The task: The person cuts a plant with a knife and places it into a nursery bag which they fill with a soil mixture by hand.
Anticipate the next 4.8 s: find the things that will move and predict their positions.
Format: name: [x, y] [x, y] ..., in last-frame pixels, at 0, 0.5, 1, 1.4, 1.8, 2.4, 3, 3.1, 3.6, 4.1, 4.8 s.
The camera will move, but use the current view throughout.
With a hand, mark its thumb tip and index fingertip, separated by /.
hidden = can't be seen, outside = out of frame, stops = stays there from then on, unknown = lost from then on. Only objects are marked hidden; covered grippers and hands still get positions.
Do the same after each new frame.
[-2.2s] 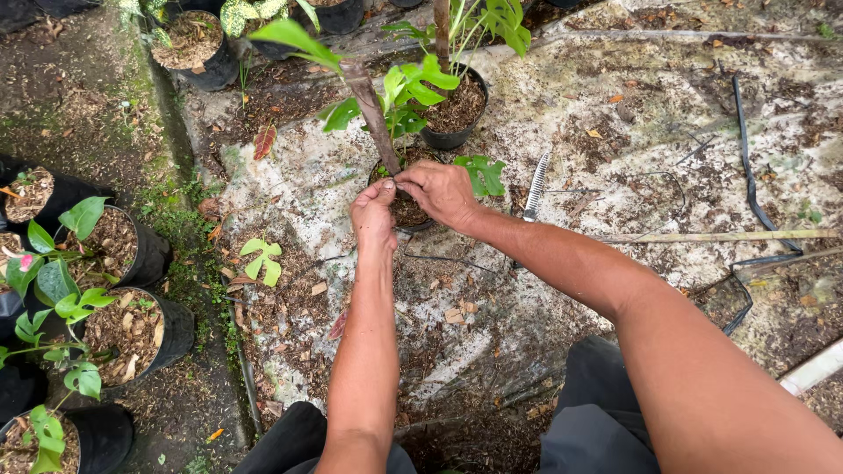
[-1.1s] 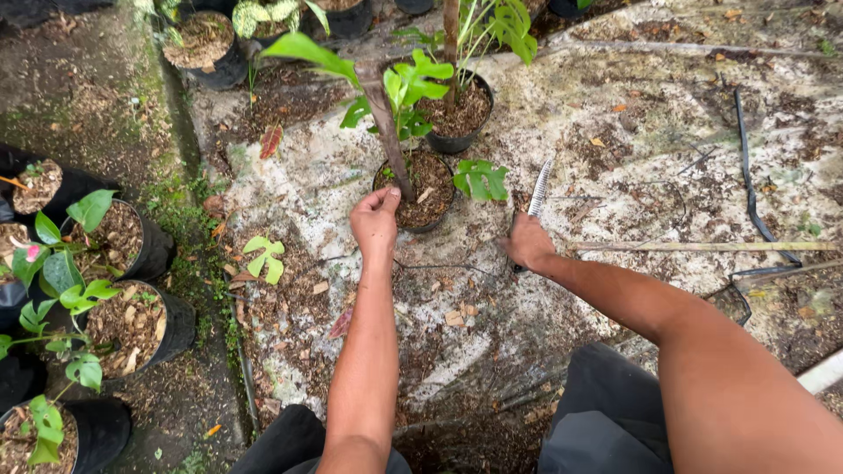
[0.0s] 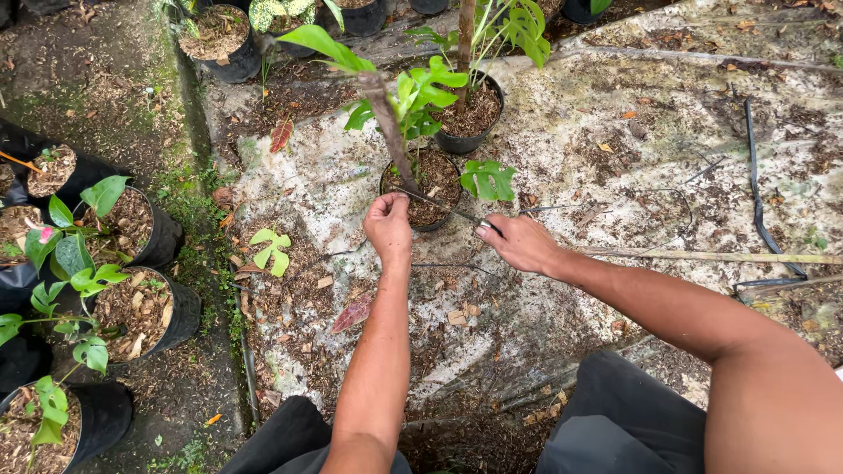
knife with black handle: [454, 212] [473, 271] [468, 287] stops
black pot with plant and wooden stake: [421, 188] [421, 188] [427, 186] [426, 191] [429, 192] [431, 193] [539, 109] [526, 124] stops
black pot with small dark-leaved plant: [140, 313] [140, 313] [140, 313] [140, 313] [140, 313] [140, 313] [140, 313] [140, 313] [140, 313] [130, 298] [298, 300]
green split leaf with stalk: hidden hidden hidden hidden hidden hidden hidden hidden hidden [93, 331] [245, 374]
left hand: [401, 195]/[402, 195] [353, 233]/[318, 229] [393, 207]/[387, 174] [387, 201]/[403, 169] [396, 196]/[412, 173] [404, 205]/[397, 197] [472, 210]/[471, 213] [469, 203]/[465, 206] [296, 320]/[299, 311] [122, 342]/[107, 348] [299, 337]/[273, 332]
right hand: [479, 231]/[493, 241] [473, 247]/[476, 227] [464, 193]/[466, 173] [458, 175]/[454, 176] [464, 165]/[442, 162] [464, 202]/[472, 190] [556, 135]/[545, 138] [512, 155]/[504, 158] [310, 295]/[297, 293] [274, 317]/[267, 300] [297, 267]/[297, 244]

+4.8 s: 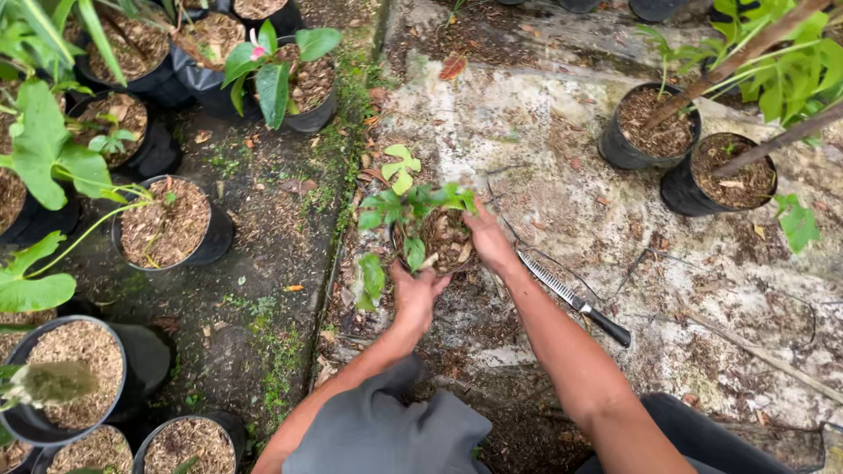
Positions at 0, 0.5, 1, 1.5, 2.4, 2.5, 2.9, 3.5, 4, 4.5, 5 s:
black pot with small dark-leaved plant: [433, 237] [435, 241] [437, 242] [444, 241] [444, 231] [447, 231] [447, 226] [444, 228] [444, 235] stops
green split leaf with stalk: [370, 279] [380, 281] [378, 274] [389, 263] [395, 294] [403, 284] [455, 285] [463, 277] [461, 283] [461, 286] [455, 285]
left hand: [430, 270]/[401, 254] [422, 268]/[391, 245] [418, 268]/[389, 241] [430, 257]/[424, 243] [428, 262]/[414, 251] [430, 265]/[418, 254] [433, 250]/[430, 236] [436, 251]/[432, 232] [424, 248]/[426, 240] [430, 258]/[425, 242] [434, 265]/[428, 224]
right hand: [464, 208]/[466, 187] [461, 235]/[457, 222] [460, 230]/[441, 219] [465, 260]/[465, 252] [458, 257]/[454, 237] [447, 266]/[446, 243] [444, 249]/[449, 226] [446, 247]/[451, 241] [448, 251]/[454, 249] [466, 255]/[468, 258] [463, 239]/[448, 201]

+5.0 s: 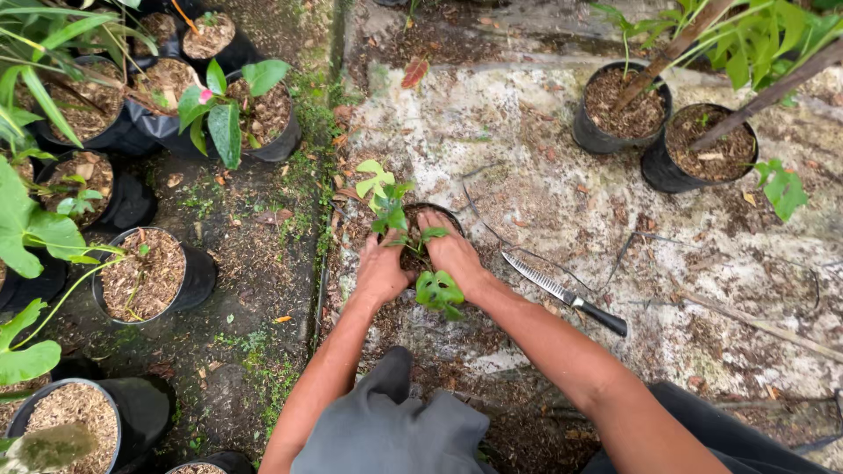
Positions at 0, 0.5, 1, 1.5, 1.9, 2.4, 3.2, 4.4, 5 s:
knife with black handle: [564, 295] [564, 295] [564, 295] [564, 295] [553, 284] hidden hidden [507, 324] [507, 324]
green split leaf with stalk: [439, 292] [450, 292] [453, 276] [475, 245] [405, 283] [425, 292] [418, 302] [499, 373] [499, 373]
left hand: [415, 274]/[406, 233] [398, 258]/[400, 240] [394, 264]/[367, 240] [396, 261]/[382, 241] [384, 220]/[378, 208] [426, 256]/[417, 255] [415, 262]/[416, 256] [387, 244]/[360, 229] [402, 246]/[402, 217]
right hand: [442, 244]/[423, 208] [458, 244]/[440, 226] [460, 243]/[453, 233] [502, 221]/[502, 214] [573, 289]/[572, 281] [533, 279]/[514, 263] [507, 274]/[468, 248] [478, 216]/[503, 192] [442, 219]/[438, 199]

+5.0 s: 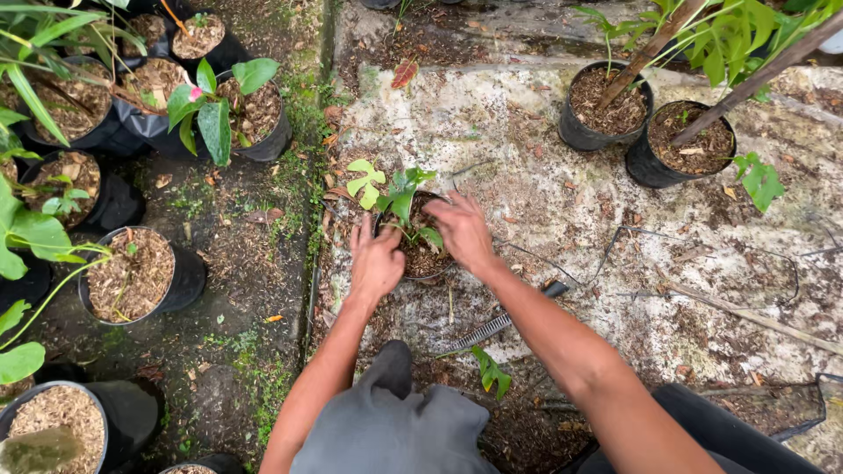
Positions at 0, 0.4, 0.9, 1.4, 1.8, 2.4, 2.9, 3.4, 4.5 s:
black pot with small dark-leaved plant: [418, 234] [447, 215] [535, 167] stops
black pot with long-stemmed large-leaved plant: [136, 275] [136, 275] [136, 275] [132, 282] [212, 267] [63, 324] stops
black pot with small light-green plant: [75, 191] [75, 191] [75, 191] [75, 191] [75, 191] [75, 191] [51, 204] [338, 221] [412, 242]
left hand: [393, 253]/[393, 224] [413, 255]/[399, 229] [277, 268]/[276, 270] [162, 309]/[127, 315] [224, 304]/[186, 306] [103, 320]/[97, 351] [74, 223]/[51, 233] [324, 273]/[297, 247] [410, 259]/[404, 243]
right hand: [433, 225]/[428, 207] [474, 237]/[470, 229] [488, 216]/[494, 208] [410, 262]/[405, 251] [400, 279]/[395, 264] [394, 308]/[399, 276] [394, 295]/[399, 277] [415, 255]/[415, 247] [423, 260]/[420, 242]

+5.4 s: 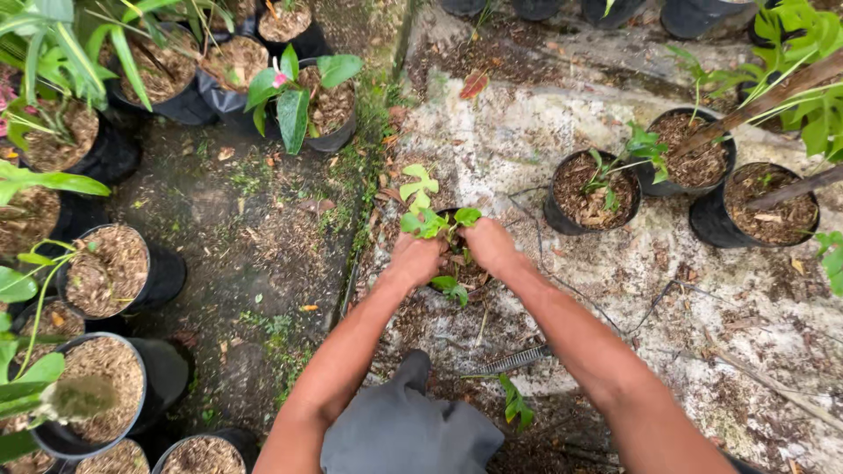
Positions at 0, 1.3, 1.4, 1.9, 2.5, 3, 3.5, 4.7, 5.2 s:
black pot with small light-green plant: [452, 248] [457, 247] [455, 243] [505, 171] stops
black pot with leafy split-leaf plant: [31, 136] [31, 136] [31, 136] [31, 136] outside [24, 126] [305, 228] [445, 255] [440, 256]
left hand: [438, 261]/[442, 248] [442, 269]/[435, 248] [438, 264]/[436, 247] [367, 255]/[366, 262] [76, 151]/[79, 157] [102, 156]/[88, 162] [357, 269]/[325, 256] [376, 270]/[369, 271] [430, 249]/[426, 239]
right hand: [473, 237]/[466, 235] [490, 269]/[494, 259] [488, 267]/[485, 261] [484, 205]/[471, 209] [309, 275]/[302, 234] [310, 276]/[304, 232] [407, 256]/[412, 230] [469, 270]/[474, 254] [446, 257]/[448, 237]

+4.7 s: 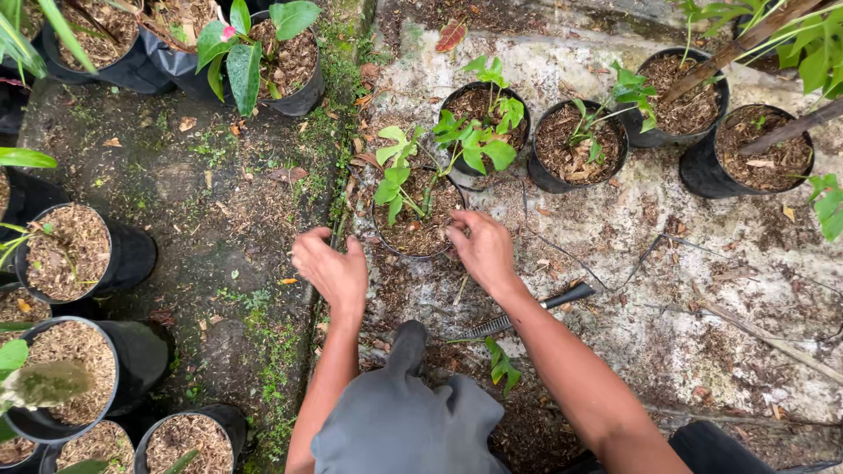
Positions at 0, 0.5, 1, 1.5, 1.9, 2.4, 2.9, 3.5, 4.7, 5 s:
left hand: [355, 238]/[347, 239] [410, 213]/[405, 203] [417, 213]/[419, 205] [414, 232]/[412, 210] [410, 232]/[408, 218] [412, 231]/[402, 218] [412, 228]/[403, 219] [405, 225]/[406, 202] [420, 227]/[407, 185] [424, 229]/[404, 194]
right hand: [451, 232]/[455, 216] [428, 220]/[429, 200] [435, 219]/[442, 210] [428, 230]/[436, 212] [428, 228]/[433, 206] [429, 227]/[436, 211] [430, 219]/[435, 214] [422, 195]/[422, 182] [419, 196]/[421, 183] [423, 196]/[420, 192]

